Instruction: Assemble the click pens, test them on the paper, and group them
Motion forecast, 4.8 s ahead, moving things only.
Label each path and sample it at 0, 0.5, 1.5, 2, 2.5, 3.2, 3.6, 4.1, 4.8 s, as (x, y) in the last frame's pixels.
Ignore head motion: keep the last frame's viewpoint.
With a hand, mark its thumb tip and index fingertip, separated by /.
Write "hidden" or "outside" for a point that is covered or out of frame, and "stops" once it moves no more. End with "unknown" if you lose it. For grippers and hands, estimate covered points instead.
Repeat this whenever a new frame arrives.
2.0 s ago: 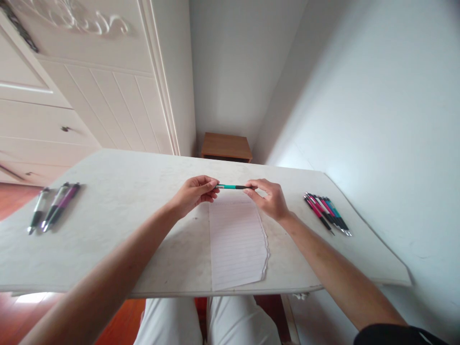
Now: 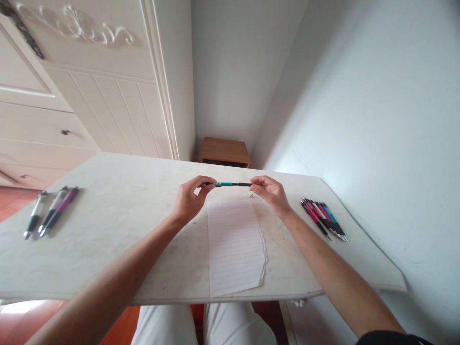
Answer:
left hand: (213, 185)/(216, 183) (220, 192)/(221, 191) (214, 188)/(215, 187) (213, 188)/(214, 187) (212, 187)/(214, 186) (215, 184)/(215, 185) (213, 178)/(217, 186) (218, 186)/(221, 190) (215, 180)/(213, 188)
right hand: (251, 187)/(251, 182) (243, 194)/(243, 189) (249, 191)/(249, 190) (248, 191)/(247, 189) (249, 190)/(248, 188) (247, 191)/(246, 189) (246, 192)/(245, 191) (249, 189)/(248, 189) (247, 192)/(246, 192)

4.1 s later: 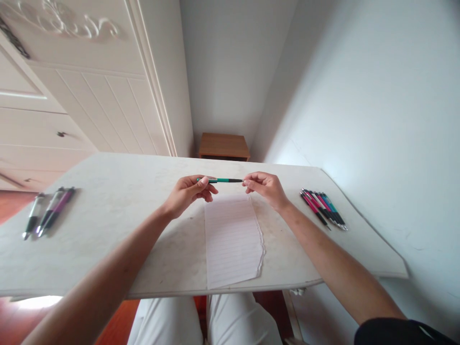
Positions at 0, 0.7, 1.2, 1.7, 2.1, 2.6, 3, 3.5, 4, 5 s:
green click pen with black grip: (222, 180) (219, 184) (222, 181) (219, 184) (221, 183) (222, 188) (221, 189) (221, 189) (223, 186) (224, 183)
left hand: (211, 180)/(216, 184) (208, 175)/(208, 183) (209, 179)/(213, 178) (205, 172)/(203, 200) (212, 180)/(211, 191) (218, 191)/(219, 186) (216, 189)/(217, 187) (216, 184)/(216, 182) stops

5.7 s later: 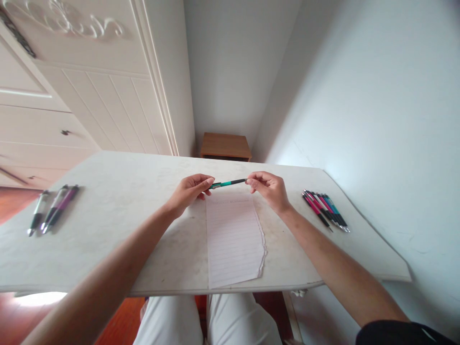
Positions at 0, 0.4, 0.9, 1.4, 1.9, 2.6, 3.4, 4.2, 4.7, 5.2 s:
green click pen with black grip: (226, 183) (225, 185) (228, 185) (225, 180) (228, 183) (226, 185) (224, 186) (266, 179) (256, 185) (253, 184)
left hand: (215, 181)/(216, 183) (216, 184)/(217, 187) (218, 189)/(218, 186) (213, 178)/(211, 182) (212, 176)/(213, 177) (207, 177)/(217, 173) (206, 176)/(215, 176) (211, 190)/(214, 187) (209, 197)/(213, 195) (212, 200)/(215, 200)
right hand: (247, 180)/(247, 181) (246, 181)/(246, 181) (248, 180)/(248, 181) (241, 187)/(243, 179) (239, 189)/(238, 188) (237, 196)/(236, 194) (234, 195)/(232, 193) (245, 182)/(247, 182) (240, 187)/(240, 185) (238, 188)/(240, 187)

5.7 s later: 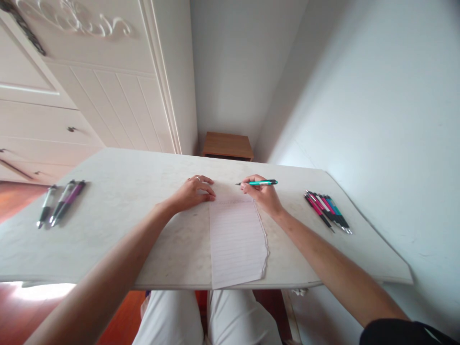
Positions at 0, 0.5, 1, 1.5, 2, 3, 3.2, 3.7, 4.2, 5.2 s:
green click pen with black grip: (258, 182) (235, 194) (234, 196) (233, 199) (233, 200) (234, 198) stops
right hand: (241, 185)/(242, 185) (218, 200)/(219, 200) (219, 202)/(219, 205) stops

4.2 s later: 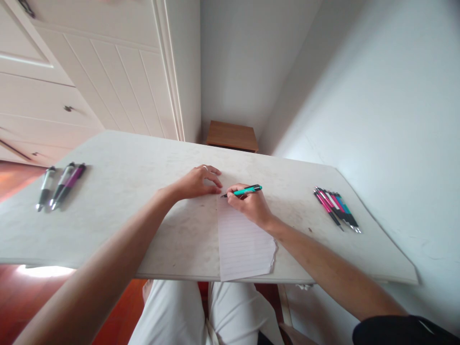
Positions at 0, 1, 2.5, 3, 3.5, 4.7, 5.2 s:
green click pen with black grip: (243, 192) (245, 190) (247, 189) (251, 187) (269, 174) (271, 168) (271, 177)
right hand: (229, 195)/(227, 198) (229, 195)/(228, 197) (232, 195)/(231, 197) (236, 189)/(235, 192) (255, 174)/(255, 175) (275, 156)/(259, 166) (263, 173)/(266, 177)

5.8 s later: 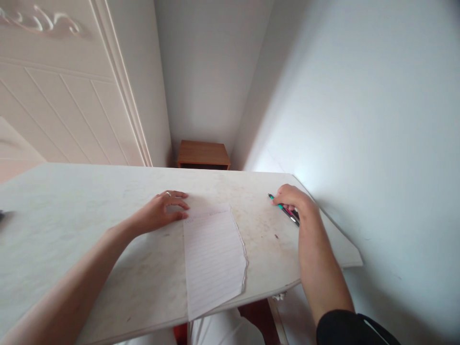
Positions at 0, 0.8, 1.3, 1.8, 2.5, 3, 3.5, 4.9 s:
left hand: (189, 216)/(188, 211) (189, 215)/(187, 210) (191, 215)/(188, 209) (190, 214)/(187, 209) (191, 215)/(188, 209) (188, 215)/(189, 210) (171, 198)/(175, 199) (1, 240)/(4, 235)
right hand: (274, 204)/(277, 205) (283, 206)/(278, 197) (265, 200)/(267, 192) (290, 215)/(300, 207) (293, 216)/(296, 210) (248, 215)/(243, 209) (199, 209)/(199, 213) (201, 210)/(200, 215)

